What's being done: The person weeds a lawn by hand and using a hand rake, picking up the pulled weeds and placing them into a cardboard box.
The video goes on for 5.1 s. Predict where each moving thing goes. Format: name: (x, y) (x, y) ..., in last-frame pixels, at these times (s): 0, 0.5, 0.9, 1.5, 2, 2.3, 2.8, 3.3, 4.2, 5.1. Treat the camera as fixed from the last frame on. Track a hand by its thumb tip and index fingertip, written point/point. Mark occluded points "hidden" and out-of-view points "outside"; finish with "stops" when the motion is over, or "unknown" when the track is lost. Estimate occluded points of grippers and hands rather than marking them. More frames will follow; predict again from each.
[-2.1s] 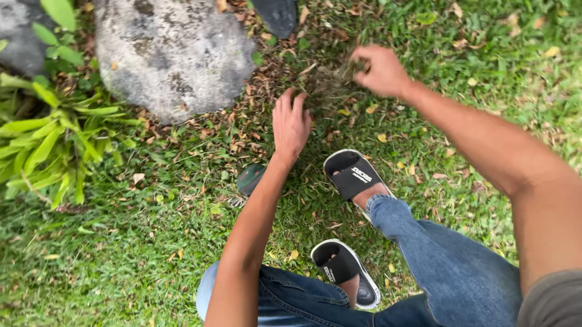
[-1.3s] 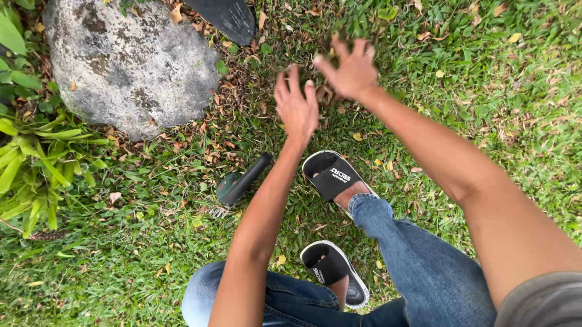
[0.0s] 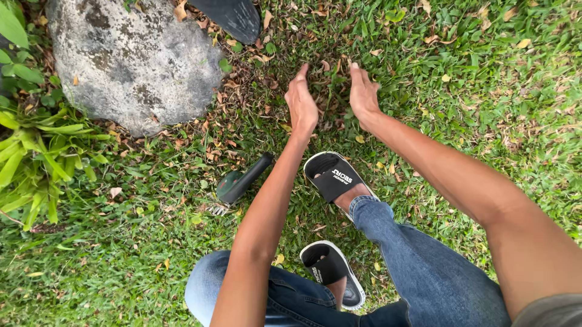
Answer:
bunch of green weeds and clippings: (329, 91) (311, 70) (363, 39) (387, 29) outside outside hidden hidden hidden hidden
left hand: (298, 77)/(305, 64) (304, 72)/(304, 72) (351, 42)/(348, 46) (377, 28)/(370, 30) outside outside outside (436, 7)/outside (330, 128)/(324, 107) (314, 158)/(312, 149)
right hand: (357, 65)/(362, 66) (316, 71)/(318, 69) (368, 45)/(360, 44) (396, 26)/(391, 26) outside outside outside (467, 19)/(487, 11) (417, 68)/(411, 38) (367, 79)/(362, 75)

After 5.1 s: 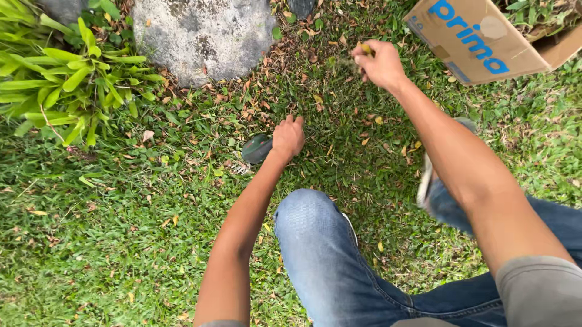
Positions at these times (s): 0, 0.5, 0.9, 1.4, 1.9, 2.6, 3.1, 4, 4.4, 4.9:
left hand: (298, 132)/(298, 124) (301, 135)/(296, 117) (320, 117)/(317, 99) (329, 93)/(330, 84) (343, 52)/(344, 39) (337, 33)/(335, 22) (328, 29)/(324, 19) (330, 37)/(324, 27) (328, 38)/(323, 27) (323, 42)/(316, 30)
right hand: (359, 61)/(356, 58) (307, 108)/(303, 93) (361, 94)/(370, 85) (388, 45)/(393, 50) (348, 9)/outside outside outside outside outside outside

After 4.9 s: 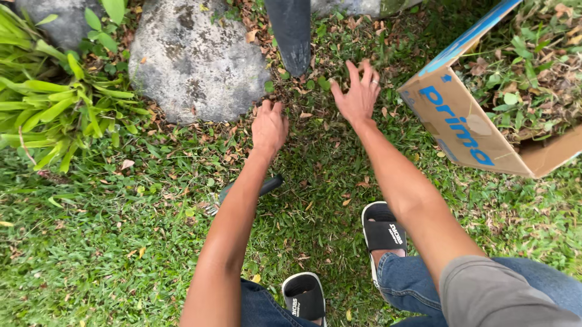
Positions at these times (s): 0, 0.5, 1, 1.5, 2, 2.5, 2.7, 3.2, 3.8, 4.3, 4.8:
handful of dry leaves and weeds: hidden hidden hidden hidden hidden hidden hidden (207, 172) (214, 178) (253, 175) (341, 144)
left hand: (285, 120)/(281, 108) (283, 123)/(281, 103) (287, 142)/(286, 131) (287, 155)/(282, 135) (277, 165)/(280, 158) (221, 183)/(217, 177) (199, 191)/(193, 184) (204, 190)/(194, 181) (208, 191)/(200, 182) (224, 188)/(217, 178) (308, 154)/(307, 146)
right hand: (332, 86)/(349, 64) (310, 135)/(308, 124) (312, 133)/(316, 124) (320, 136)/(338, 120) (307, 159)/(307, 155) (245, 161)/(245, 141) (249, 159)/(240, 151) (214, 200)/(197, 185) (231, 199)/(220, 181) (261, 188)/(253, 177) (335, 133)/(340, 126)

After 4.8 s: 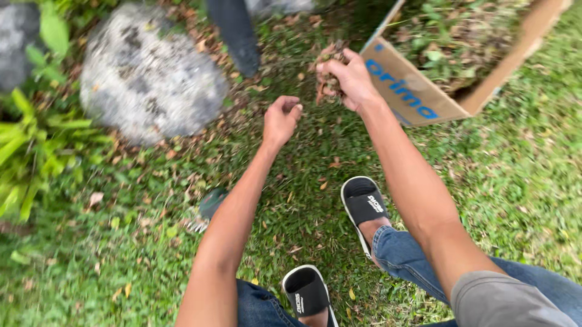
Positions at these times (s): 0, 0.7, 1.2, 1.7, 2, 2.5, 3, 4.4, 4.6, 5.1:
dark green handheld grass shears: (212, 203) (212, 203) (212, 203) (212, 203) (212, 203) (162, 162) (158, 135) (191, 143) (186, 144) (139, 142)
left hand: (300, 107)/(297, 101) (343, 88)/(341, 80) (231, 167)/(227, 161) (179, 208)/(171, 202) (159, 215)/(150, 209) (140, 191)/(132, 186) (139, 196)/(129, 195) (122, 178)/(116, 171) (109, 178)/(107, 172) (98, 188)/(93, 183)
right hand: (321, 65)/(325, 58) (404, 18)/(406, 7) (287, 135)/(282, 126) (224, 160)/(217, 149) (222, 192)/(203, 173) (191, 163)/(164, 151) (177, 137)/(159, 121) (209, 148)/(205, 127) (202, 147)/(199, 126) (160, 144)/(150, 125)

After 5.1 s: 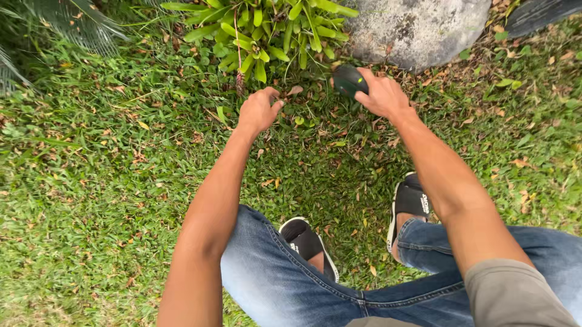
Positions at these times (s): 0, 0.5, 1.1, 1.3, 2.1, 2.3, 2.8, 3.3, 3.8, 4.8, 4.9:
dark green handheld grass shears: (348, 81) (312, 71) (367, 75) (345, 74) (279, 72) (300, 76) (358, 76) (320, 76) (278, 77) (316, 97) (307, 96)
left hand: (280, 102)/(275, 93) (273, 107)/(266, 100) (260, 111)/(258, 106) (255, 109)/(253, 104) (242, 115)/(239, 109) (240, 117)/(237, 111) (234, 118)/(231, 113) (232, 120)/(230, 116) (232, 123)/(230, 119) stops
right hand: (358, 92)/(360, 66) (326, 80)/(323, 56) (375, 81)/(367, 54) (354, 77)/(347, 51) (278, 73)/(270, 49) (303, 76)/(289, 50) (359, 77)/(351, 51) (311, 76)/(304, 50) (273, 80)/(259, 54) (309, 101)/(299, 74) (298, 100)/(289, 75)

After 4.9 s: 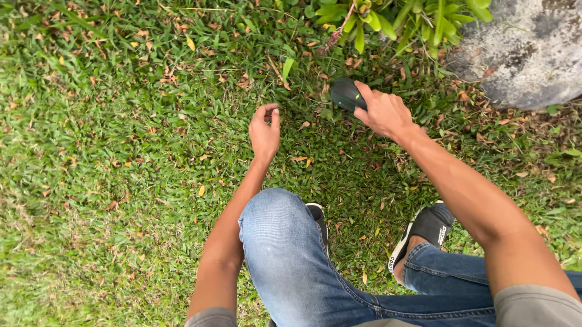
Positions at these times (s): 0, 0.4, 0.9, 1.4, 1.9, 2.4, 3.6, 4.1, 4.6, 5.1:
dark green handheld grass shears: (346, 94) (319, 83) (291, 64) (349, 119) (293, 93) (274, 26) (313, 44) (312, 64) (342, 74) (328, 14)
left hand: (276, 110)/(275, 106) (274, 113)/(274, 109) (271, 119)/(271, 114) (270, 121)/(270, 117) (266, 127)/(266, 123) (266, 96)/(263, 91) (270, 44)/(265, 30) (285, 17)/(282, 7) (273, 10)/(268, 4) (269, 9)/(265, 1)
right hand: (357, 111)/(358, 81) (327, 99)/(330, 68) (305, 82)/(310, 49) (360, 138)/(364, 108) (299, 108)/(306, 80) (284, 45)/(290, 19) (322, 54)/(330, 38) (317, 80)/(328, 55) (344, 90)/(359, 71) (323, 30)/(344, 17)

